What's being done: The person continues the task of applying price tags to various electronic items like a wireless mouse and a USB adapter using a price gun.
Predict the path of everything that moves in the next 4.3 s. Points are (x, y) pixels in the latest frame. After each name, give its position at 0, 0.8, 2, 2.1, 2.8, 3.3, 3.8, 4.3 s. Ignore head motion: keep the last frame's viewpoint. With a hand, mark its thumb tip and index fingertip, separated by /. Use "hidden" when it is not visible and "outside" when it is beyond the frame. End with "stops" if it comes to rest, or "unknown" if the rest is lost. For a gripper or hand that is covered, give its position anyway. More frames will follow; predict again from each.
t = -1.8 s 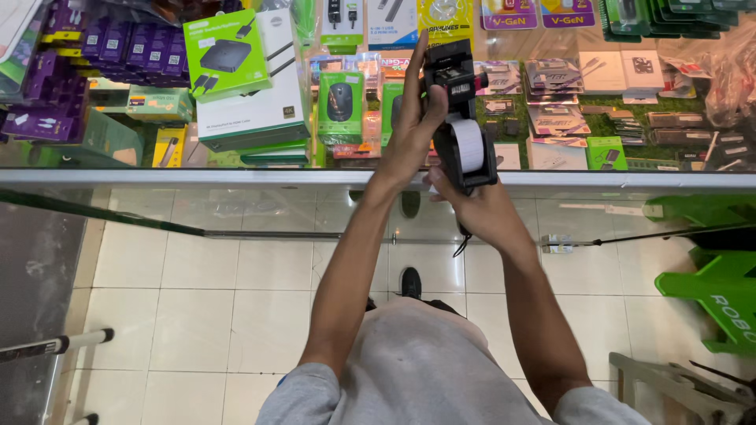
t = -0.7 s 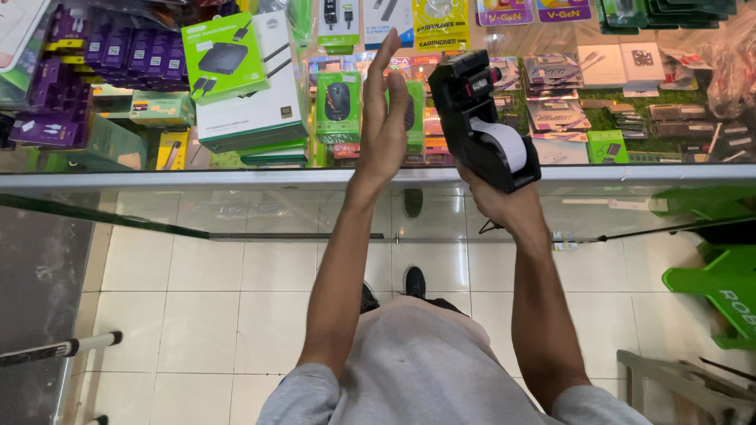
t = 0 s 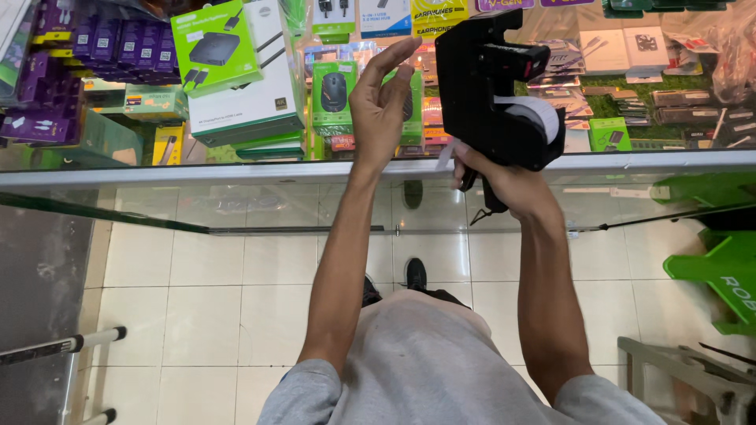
black price gun: (494, 100) (488, 105) (547, 80) (563, 75) (536, 67) (536, 66) (511, 74) (498, 92)
small green mouse box: (411, 109) (411, 109) (411, 109) (411, 109) (431, 99) (435, 98) (403, 111) (404, 116)
left hand: (410, 75)/(413, 50) (425, 66)/(424, 54) (449, 134)/(421, 54) (447, 114)/(399, 51) (454, 134)/(433, 83) (458, 136)/(455, 95) (429, 128)/(428, 91) (378, 113)/(375, 95)
right hand: (457, 151)/(459, 178) (456, 171)/(463, 189) (465, 130)/(488, 130) (479, 116)/(498, 118) (470, 126)/(461, 96) (475, 125)/(479, 126) (464, 132)/(462, 116) (490, 146)/(542, 120)

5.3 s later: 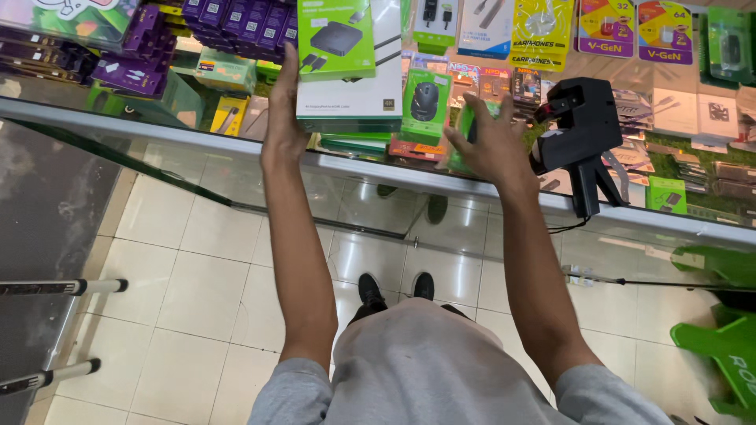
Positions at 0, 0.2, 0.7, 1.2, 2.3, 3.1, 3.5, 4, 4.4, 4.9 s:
small green mouse box: (470, 130) (453, 117) (436, 121) (436, 121) hidden hidden hidden hidden hidden hidden
stack of white and green boxes: (347, 66) (353, 68) (351, 68) (352, 68) (487, 71) (519, 67) (440, 49) (427, 51) (375, 66) (169, 58)
left hand: (291, 53)/(327, 41) (307, 49)/(317, 43) (314, 47)/(333, 43) (322, 54)/(341, 45) (466, 62)/(418, 29) (489, 38)/(505, 41) (404, 0)/(425, 13) (383, 12)/(415, 30) (332, 41)/(373, 50) (91, 37)/(160, 35)
right hand: (447, 136)/(466, 105) (440, 111)/(455, 85) (424, 72)/(419, 58) (408, 104)/(408, 102) (549, 102)/(520, 90) (606, 46)/(537, 24) (517, 17)/(451, 29) (505, 28)/(426, 34) (442, 42)/(373, 51) (210, 17)/(170, 39)

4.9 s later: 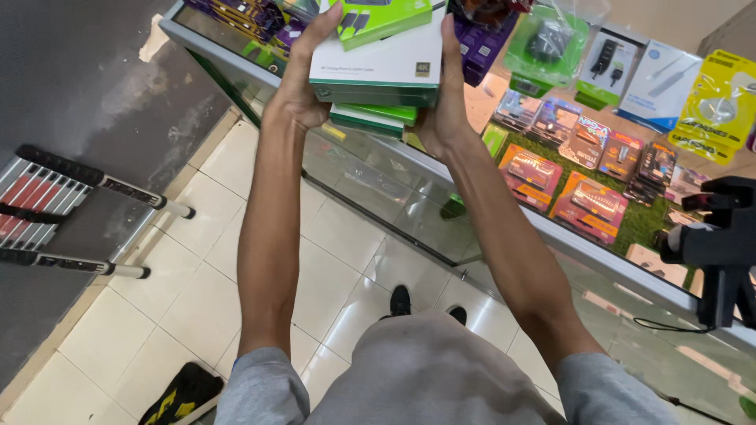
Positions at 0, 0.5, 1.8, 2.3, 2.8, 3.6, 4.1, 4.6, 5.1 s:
stack of white and green boxes: (378, 57) (340, 27) (330, 26) (384, 14) stops
gray mouse in green blister pack: (548, 45) (548, 45) (548, 45) (548, 45) (523, 81) (604, 112) (593, 122) (595, 114) (614, 118)
clear plastic bag: (553, 35) (553, 35) (553, 35) (553, 35) (530, 68) (610, 113) (598, 114) (599, 105) (600, 104)
left hand: (339, 24)/(369, 33) outside/(319, 13) outside (501, 125)/(564, 71) (486, 139)/(518, 112) (598, 211)/(613, 180) (586, 135)/(556, 124) (577, 139)/(555, 124) (587, 156)/(571, 124)
right hand: (453, 37)/(382, 40) (406, 9)/(353, 24) (439, 35)/(424, 23) (582, 129)/(579, 116) (555, 132)/(558, 123) (600, 178)/(636, 155) (612, 179)/(639, 149) (614, 170)/(650, 156) (628, 166)/(659, 146)

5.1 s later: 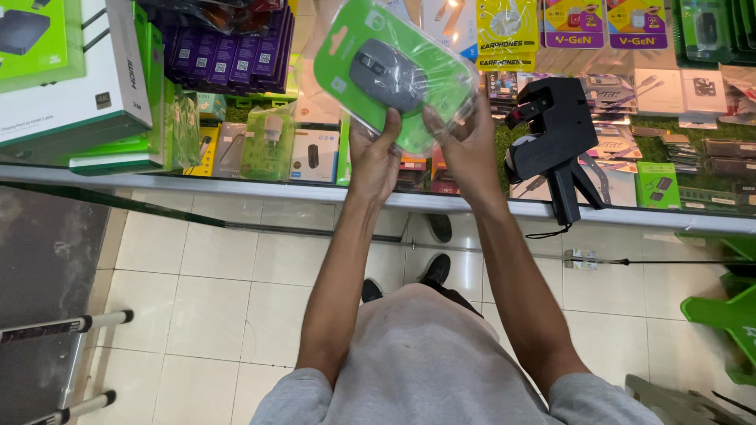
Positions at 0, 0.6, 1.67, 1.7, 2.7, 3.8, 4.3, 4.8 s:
black price gun: (555, 132) (555, 132) (555, 132) (555, 132) (555, 132) (584, 133) (586, 156) (587, 169)
gray mouse in green blister pack: (391, 76) (418, 105) (451, 94) (447, 95) (438, 135) (444, 142) stops
clear plastic bag: (384, 61) (385, 73) (318, 111) stops
left hand: (397, 118)/(378, 88) (338, 68)/(339, 68) (402, 95)/(372, 54) (414, 103)/(382, 64) (438, 137)/(405, 110) (632, 195)/(553, 79) (624, 239)/(614, 111) (590, 263)/(604, 121)
right hand: (427, 116)/(451, 82) (461, 137)/(464, 115) (467, 150)/(491, 105) (463, 150)/(487, 107) (488, 182)/(492, 162) (585, 188)/(582, 147) (573, 231)/(588, 146) (617, 158)/(632, 125)

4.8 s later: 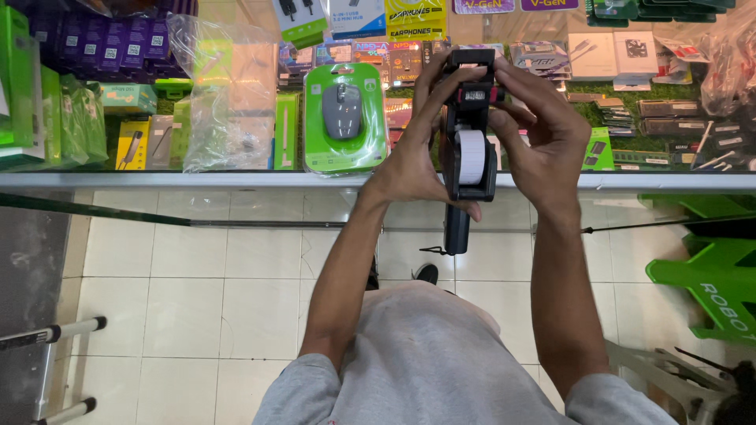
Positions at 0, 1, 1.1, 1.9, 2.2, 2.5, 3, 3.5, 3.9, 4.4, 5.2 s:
black price gun: (470, 132) (447, 142) (446, 142) (445, 138) (446, 137) (447, 139) (450, 142) (449, 143) (449, 143) (442, 143) (434, 144)
left hand: (479, 227)/(474, 81) (455, 236)/(460, 95) (453, 236)/(462, 98) (450, 229)/(460, 91) (452, 228)/(461, 91) (454, 233)/(465, 95) (455, 235)/(464, 95) (456, 235)/(464, 99) (455, 235)/(463, 99) (451, 235)/(455, 99) (442, 241)/(447, 99)
right hand: (493, 118)/(502, 83) (482, 118)/(491, 110) (479, 120)/(488, 111) (481, 117)/(487, 99) (484, 117)/(487, 100) (488, 117)/(489, 104) (486, 118)/(490, 111) (487, 121)/(489, 112) (487, 122)/(488, 112) (481, 119)/(480, 109) (471, 125)/(475, 105)

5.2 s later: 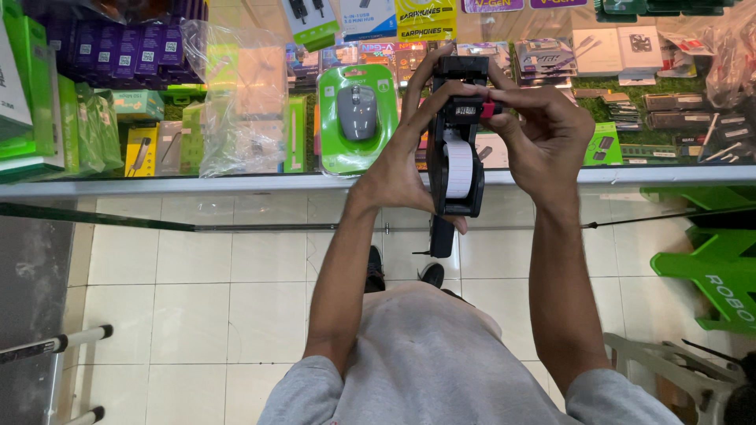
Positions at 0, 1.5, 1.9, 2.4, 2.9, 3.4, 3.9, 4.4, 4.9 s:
black price gun: (456, 142) (455, 141) (456, 144) (455, 145) (448, 131) (441, 109) (453, 91) (438, 120) (445, 137)
left hand: (466, 238)/(472, 96) (467, 240)/(475, 104) (472, 241)/(477, 107) (471, 245)/(474, 103) (477, 214)/(440, 80) (507, 159)/(420, 73) (495, 165)/(373, 56) (458, 188)/(431, 76) (459, 207)/(450, 90)
right hand: (494, 122)/(496, 102) (499, 120)/(499, 113) (501, 119)/(496, 115) (501, 121)/(505, 115) (546, 163)/(488, 102) (454, 184)/(454, 182) (439, 157)/(444, 143) (506, 154)/(495, 123) (486, 107)/(489, 98)

